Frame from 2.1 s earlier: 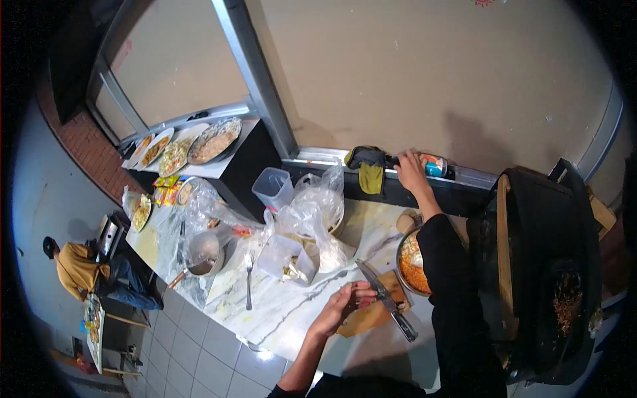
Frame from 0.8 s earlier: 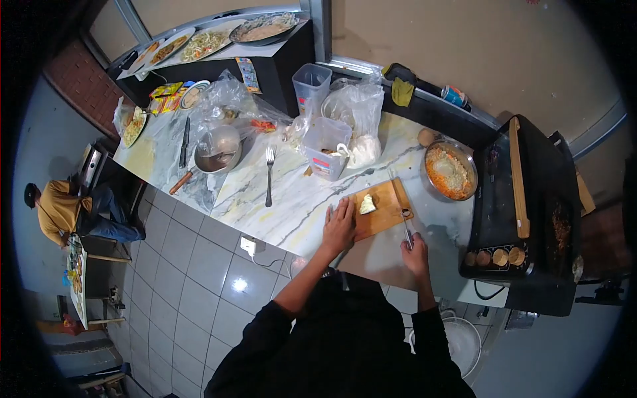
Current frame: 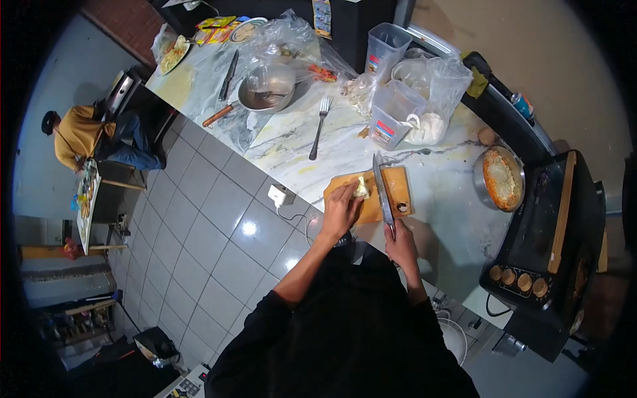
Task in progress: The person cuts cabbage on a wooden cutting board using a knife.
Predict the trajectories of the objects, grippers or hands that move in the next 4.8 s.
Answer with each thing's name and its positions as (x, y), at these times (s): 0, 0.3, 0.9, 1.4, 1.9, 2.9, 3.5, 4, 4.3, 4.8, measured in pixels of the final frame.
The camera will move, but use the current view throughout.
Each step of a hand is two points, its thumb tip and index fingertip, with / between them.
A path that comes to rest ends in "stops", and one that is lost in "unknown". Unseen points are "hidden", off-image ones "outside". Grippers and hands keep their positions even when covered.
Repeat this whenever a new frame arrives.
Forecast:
large steel kitchen knife: (384, 199) (382, 192) (371, 193) (369, 196) (372, 196) (368, 195) (367, 193) stops
left hand: (361, 198)/(356, 182) (355, 194)/(352, 184) (355, 202)/(356, 188) (360, 213)/(351, 203) (355, 208)/(363, 191) (361, 206)/(363, 192) stops
right hand: (388, 225)/(391, 231) (384, 223)/(391, 225) (379, 224)/(384, 224) (378, 226)/(385, 224) (378, 224)/(385, 226) (370, 227)/(378, 228) (368, 227)/(376, 230) (368, 224)/(377, 226) stops

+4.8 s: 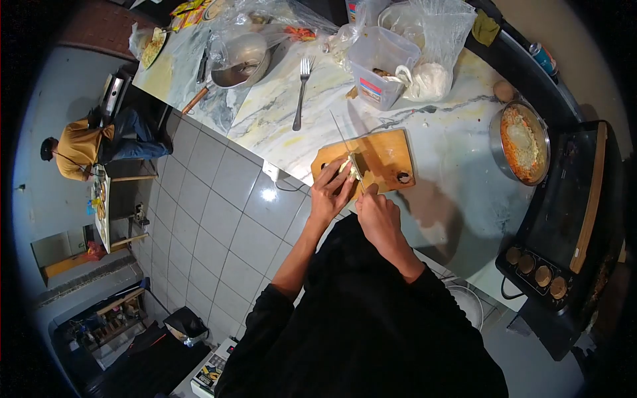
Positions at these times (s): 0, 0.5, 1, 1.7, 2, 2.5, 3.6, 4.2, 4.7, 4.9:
large steel kitchen knife: (353, 161) (354, 162) (354, 163) (352, 157) (355, 166) (355, 166) (355, 169) (367, 167) (375, 164) (375, 164)
right hand: (360, 197)/(370, 198) (359, 198)/(370, 199) (357, 198)/(369, 199) (360, 193)/(368, 195) (367, 199)/(370, 201) (366, 201)/(372, 200) (364, 194)/(373, 196) (376, 200)/(386, 200) (384, 197)/(394, 200) (385, 198)/(394, 201)

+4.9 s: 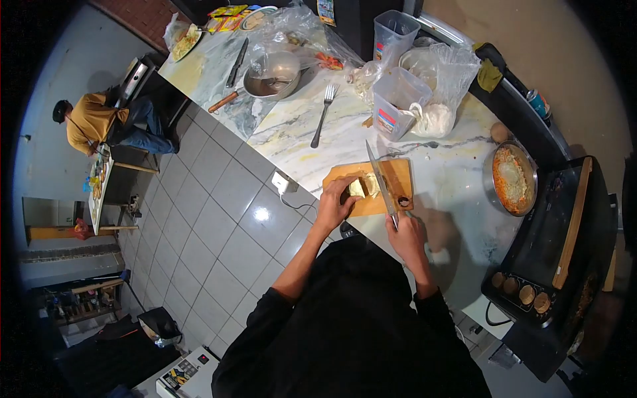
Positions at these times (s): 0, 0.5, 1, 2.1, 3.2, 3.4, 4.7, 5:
large steel kitchen knife: (381, 185) (370, 189) (370, 188) (360, 186) (359, 182) (362, 186) (367, 194) (367, 197)
left hand: (360, 198)/(355, 178) (347, 193)/(339, 171) (354, 192)/(353, 178) (354, 193)/(356, 185) (350, 191)/(353, 184) (350, 192)/(353, 185) (353, 193)/(351, 181) (352, 197)/(351, 181)
right hand: (387, 216)/(394, 220) (376, 220)/(383, 222) (375, 216)/(383, 219) (369, 216)/(376, 221) (365, 210)/(374, 213) (368, 217)/(379, 219) (375, 222)/(384, 223) (377, 229)/(387, 230)

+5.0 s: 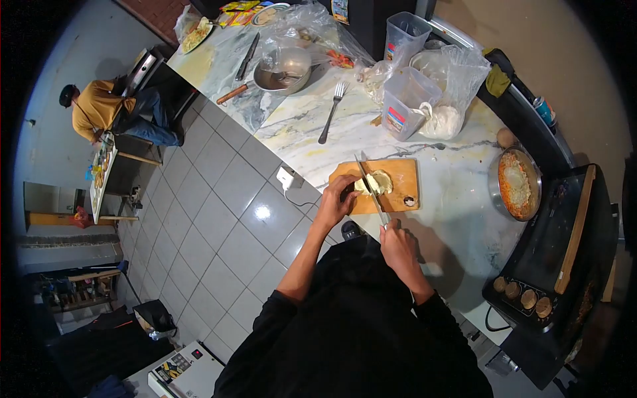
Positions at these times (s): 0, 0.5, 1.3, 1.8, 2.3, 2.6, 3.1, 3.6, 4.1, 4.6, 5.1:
large steel kitchen knife: (373, 195) (370, 195) (365, 186) (365, 189) (365, 187) (368, 188) (365, 186) (362, 184) (363, 187) (364, 186) (365, 196)
right hand: (382, 227)/(392, 229) (375, 225)/(384, 229) (369, 217)/(381, 218) (371, 217)/(381, 220) (371, 211)/(380, 217) (372, 212)/(382, 213) (372, 211)/(381, 212) (372, 210)/(382, 211) (372, 212)/(382, 212) (371, 214)/(382, 211) (373, 224)/(384, 221)

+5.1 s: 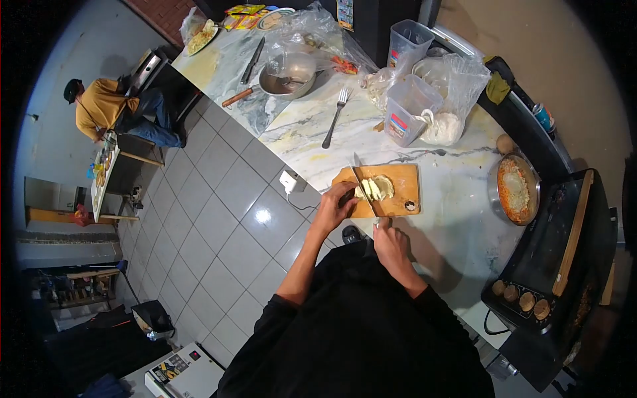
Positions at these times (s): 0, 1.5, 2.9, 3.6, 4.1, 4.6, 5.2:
large steel kitchen knife: (367, 200) (359, 191) (357, 192) (356, 190) (359, 191) (362, 195) (382, 202)
right hand: (374, 227)/(385, 225) (363, 221)/(372, 221) (363, 220)/(372, 222) (362, 222)/(370, 222) (364, 219)/(373, 220) (365, 221)/(374, 222) (385, 237)/(394, 241)

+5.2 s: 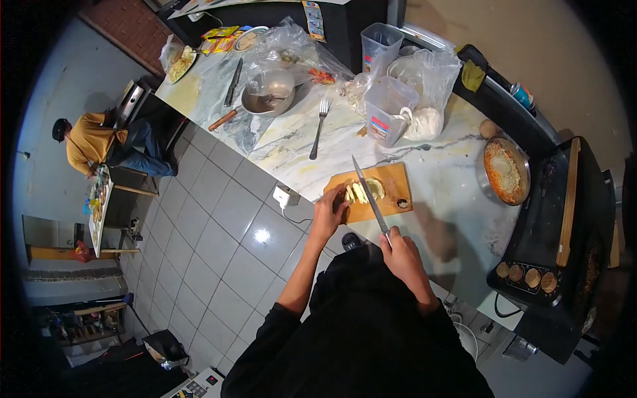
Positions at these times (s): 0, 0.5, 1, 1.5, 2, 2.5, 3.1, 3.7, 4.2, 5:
large steel kitchen knife: (373, 203) (399, 199) (390, 194) (395, 187) (405, 193) (434, 207) (432, 213) (389, 198) (399, 208) (383, 209)
pale cabbage wedge: (355, 192) (357, 193) (360, 194) (354, 195) (354, 193) (393, 181) (397, 187) stops
round cabbage slice: (375, 189) (375, 189) (375, 189) (375, 189) (375, 189) (381, 191) (389, 193) (373, 192) (363, 193) (361, 193)
left hand: (346, 203)/(342, 184) (360, 204)/(352, 178) (371, 203)/(362, 179) (359, 203)/(356, 180) (361, 201)/(356, 180) (389, 190)/(404, 168) (398, 203)/(416, 184) (379, 206)/(380, 181) (369, 202)/(362, 183) (362, 203)/(358, 182)
right hand: (381, 236)/(391, 240) (404, 228)/(411, 233) (398, 221)/(405, 222) (395, 212)/(401, 215) (405, 222)/(411, 229) (432, 235)/(436, 242) (431, 242)/(434, 247) (400, 227)/(408, 227) (399, 239)/(404, 248) (388, 237)/(395, 240)

